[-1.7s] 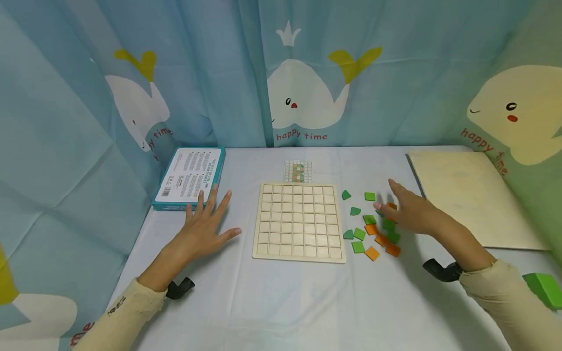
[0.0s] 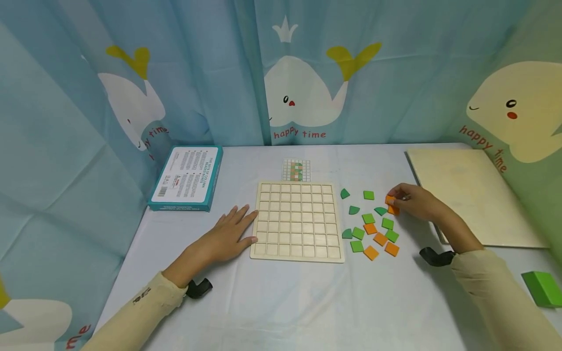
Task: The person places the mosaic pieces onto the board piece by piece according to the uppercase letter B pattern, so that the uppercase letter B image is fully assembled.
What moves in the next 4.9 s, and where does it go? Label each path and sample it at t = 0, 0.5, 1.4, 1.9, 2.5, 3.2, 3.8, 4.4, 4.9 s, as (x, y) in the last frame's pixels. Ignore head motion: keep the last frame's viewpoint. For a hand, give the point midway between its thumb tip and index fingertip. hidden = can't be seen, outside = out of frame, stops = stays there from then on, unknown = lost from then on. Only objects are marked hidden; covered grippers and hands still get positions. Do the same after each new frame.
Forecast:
orange square tile: (390, 199) (384, 196) (375, 185) (310, 182) (285, 197) stops
right hand: (399, 198) (393, 195) (386, 184) (323, 183) (296, 199) (334, 185) (376, 194) (377, 192) (374, 189)

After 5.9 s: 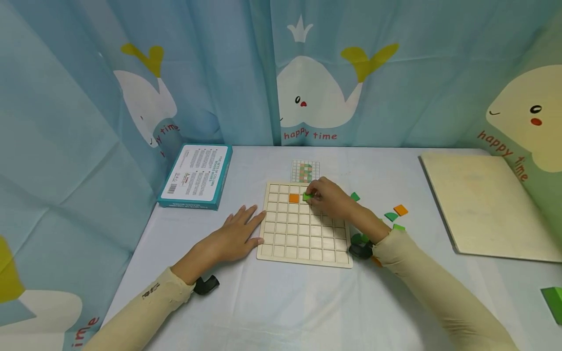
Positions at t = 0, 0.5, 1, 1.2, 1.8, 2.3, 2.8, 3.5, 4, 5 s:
dark green quarter-circle tile: (355, 197) (355, 197) (355, 197) (355, 198) (358, 196) (357, 196) (356, 195) (317, 199) stops
right hand: (319, 199) (317, 203) (359, 193) (364, 198) (369, 197) (367, 196) (367, 195) (328, 200) (324, 202) (379, 204)

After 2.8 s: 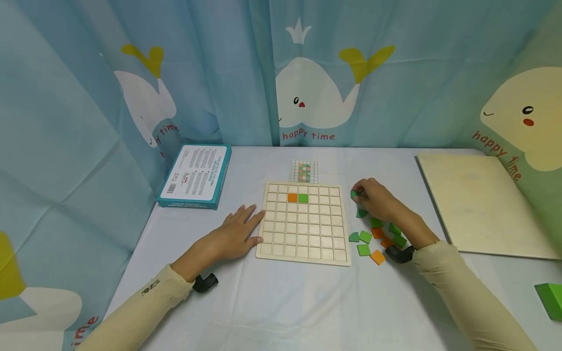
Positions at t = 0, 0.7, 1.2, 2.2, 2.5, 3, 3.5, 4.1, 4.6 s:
dark green quarter-circle tile: (354, 194) (315, 198) stops
light green square tile: (377, 222) (377, 222) (377, 222) (377, 222) (375, 222) (375, 207) (370, 199) (337, 190) (296, 205)
right hand: (364, 194) (326, 199) (323, 202) (376, 203) (386, 219) (388, 207) (381, 200) (349, 190) (307, 207)

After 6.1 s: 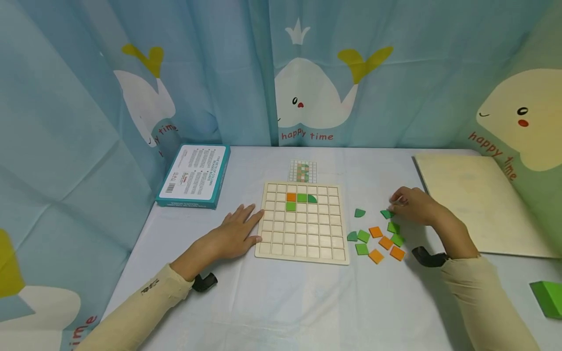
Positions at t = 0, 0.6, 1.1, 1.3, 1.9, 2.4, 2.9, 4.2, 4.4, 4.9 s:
orange square tile: (393, 203) (390, 200) (374, 192) (359, 190) (321, 205) (312, 208) stops
orange square tile: (376, 232) (376, 232) (376, 232) (376, 232) hidden hidden hidden (373, 223) (370, 220) (368, 216)
right hand: (402, 205) (402, 200) (388, 191) (373, 191) (332, 205) (324, 210) (329, 210) (383, 226) (381, 222) (382, 218)

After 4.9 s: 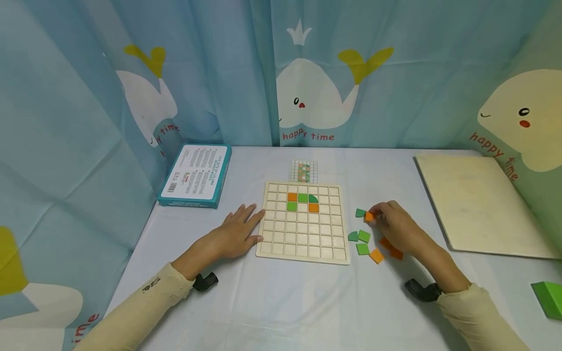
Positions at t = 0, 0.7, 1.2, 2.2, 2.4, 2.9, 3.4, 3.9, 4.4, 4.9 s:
orange square tile: (369, 216) (312, 212) (292, 215) stops
light green square tile: (394, 227) (394, 227) (394, 227) (394, 227) (394, 227) (393, 221) (386, 218) (357, 212) (315, 214) (302, 217)
right hand: (383, 218) (325, 215) (305, 219) (375, 215) (398, 225) (403, 224) (397, 221) (368, 214) (326, 216) (314, 220)

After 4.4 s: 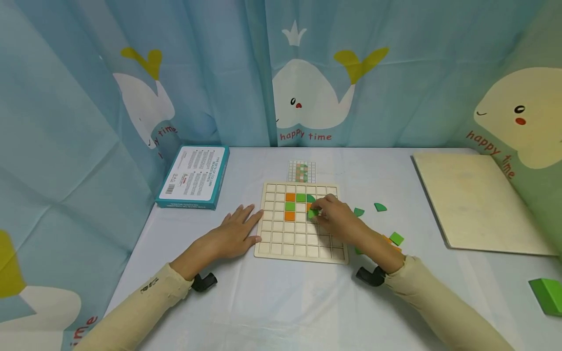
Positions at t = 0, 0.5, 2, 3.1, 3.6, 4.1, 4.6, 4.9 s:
light green square tile: (313, 214) (300, 217) stops
dark green quarter-circle tile: (358, 212) (358, 212) (357, 210) (314, 217) stops
right hand: (324, 216) (312, 220) (366, 213) (325, 221) (323, 221) (339, 217) (403, 232) (410, 237)

